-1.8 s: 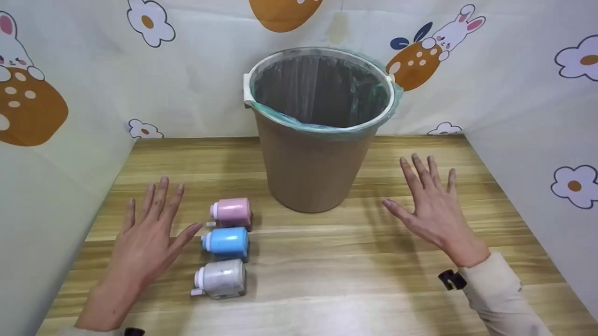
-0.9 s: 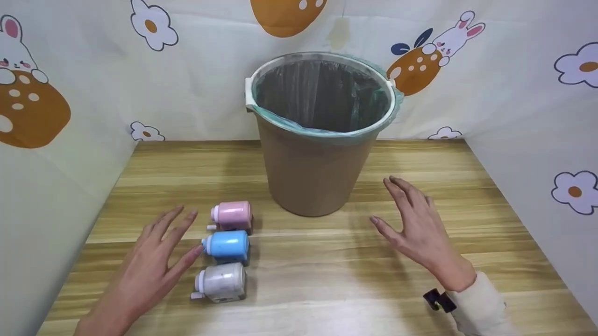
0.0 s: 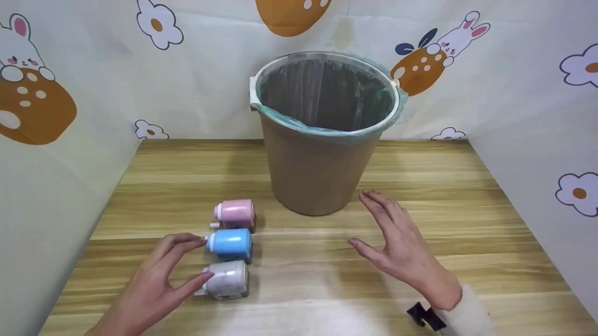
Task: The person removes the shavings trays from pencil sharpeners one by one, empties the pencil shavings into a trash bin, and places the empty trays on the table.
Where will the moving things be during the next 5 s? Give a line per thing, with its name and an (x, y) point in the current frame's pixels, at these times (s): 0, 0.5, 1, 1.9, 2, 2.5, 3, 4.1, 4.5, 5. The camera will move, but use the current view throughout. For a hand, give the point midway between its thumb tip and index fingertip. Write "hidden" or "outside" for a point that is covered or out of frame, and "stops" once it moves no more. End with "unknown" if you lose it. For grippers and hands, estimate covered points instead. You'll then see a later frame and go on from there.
gray pencil sharpener: (226, 279) (226, 279) (226, 279) (226, 279) (226, 279) (226, 279) (226, 279) (225, 274) (223, 264) (223, 252)
left hand: (205, 262) (205, 269) (212, 273) (218, 279) (218, 280) (224, 283) (225, 281) (227, 276) (223, 266) (223, 257)
right hand: (352, 221) (340, 230) (330, 238) (311, 253) (308, 254) (298, 259) (290, 262) (273, 266) (263, 262) (254, 252)

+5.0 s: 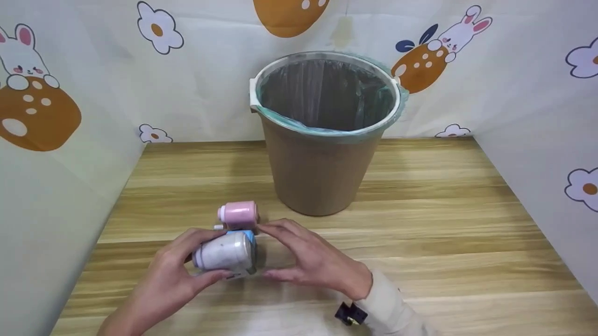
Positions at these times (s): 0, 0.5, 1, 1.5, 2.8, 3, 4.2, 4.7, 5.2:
gray pencil sharpener: (225, 254) (226, 248) (226, 238) (224, 236) (226, 243) (208, 240) (212, 245) (214, 250) (218, 255)
smoky transparent shavings tray: hidden hidden hidden hidden (256, 245) (257, 240) (271, 230) (278, 227) (293, 209)
left hand: (225, 259) (228, 253) (226, 241) (226, 240) (226, 246) (213, 243) (215, 248) (215, 254) (219, 259)
right hand: (257, 253) (249, 249) (239, 243) (237, 244) (250, 249) (262, 243) (275, 231) (284, 227) (299, 210)

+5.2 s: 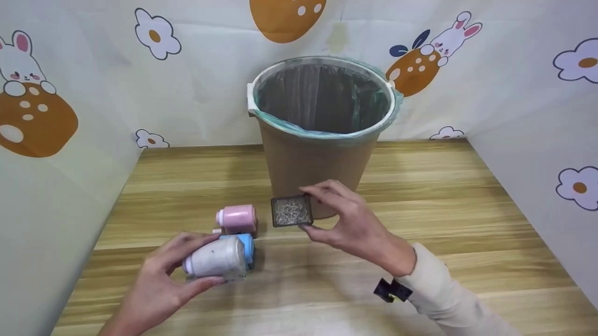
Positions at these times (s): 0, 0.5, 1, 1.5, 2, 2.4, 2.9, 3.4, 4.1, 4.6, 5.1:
gray pencil sharpener: (218, 259) (220, 267) (226, 273) (227, 279) (228, 281) stops
smoky transparent shavings tray: (292, 211) (298, 191) (309, 161) (322, 133) (336, 114) (345, 102) (344, 100) (341, 101) (345, 95) stops
left hand: (218, 262) (221, 269) (229, 274) (230, 279) (230, 280) (233, 284) stops
right hand: (298, 212) (307, 191) (319, 161) (331, 134) (345, 116) (353, 105) (351, 104) (348, 104) (348, 96) stops

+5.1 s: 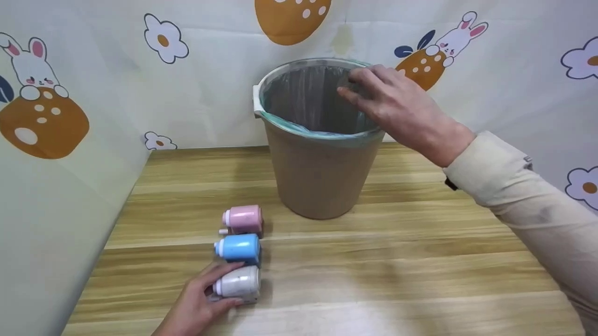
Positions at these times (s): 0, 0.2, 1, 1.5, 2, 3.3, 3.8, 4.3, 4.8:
smoky transparent shavings tray: (353, 92) (353, 92) (358, 95) (349, 98) (349, 103) (352, 131) (347, 149) (344, 171) (338, 192)
right hand: (350, 96) (351, 96) (351, 96) (355, 102) (358, 105) (356, 135) (353, 152) (350, 175) (342, 195)

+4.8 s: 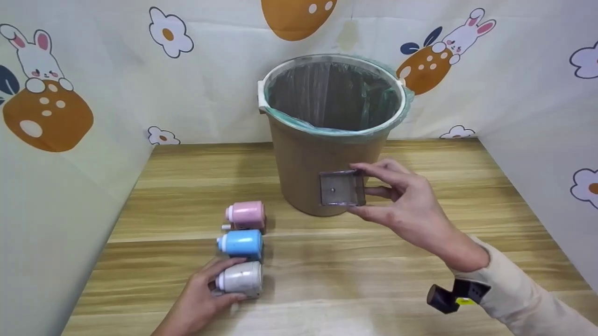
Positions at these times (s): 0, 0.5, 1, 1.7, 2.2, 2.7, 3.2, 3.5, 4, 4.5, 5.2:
smoky transparent shavings tray: (342, 189) (337, 208) (334, 228) (327, 253) (330, 259) (326, 275) (323, 284) (321, 291) stops
left hand: (243, 281) (244, 279) (244, 279) (243, 280) (244, 279) (244, 279) (244, 280) (244, 280) (244, 280) (243, 280) (227, 259)
right hand: (346, 192) (342, 211) (338, 230) (330, 255) (333, 264) (329, 279) (327, 289) (325, 296) (324, 297) (324, 295) (329, 282)

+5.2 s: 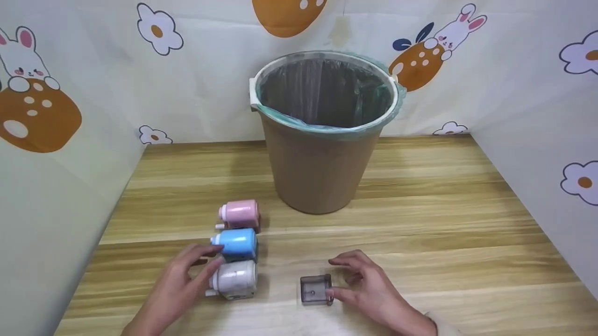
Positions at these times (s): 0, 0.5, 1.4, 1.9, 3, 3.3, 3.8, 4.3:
blue pencil sharpener: (235, 244) (235, 244) (235, 244) (235, 244) (234, 235) (237, 233) (247, 239) (250, 245)
left hand: (220, 258) (220, 245) (228, 245) (231, 245) (228, 236) (232, 234) (244, 241) (245, 247)
right hand: (323, 280) (314, 269) (291, 258) (284, 252) (274, 245) (268, 242) (264, 247) (264, 252)

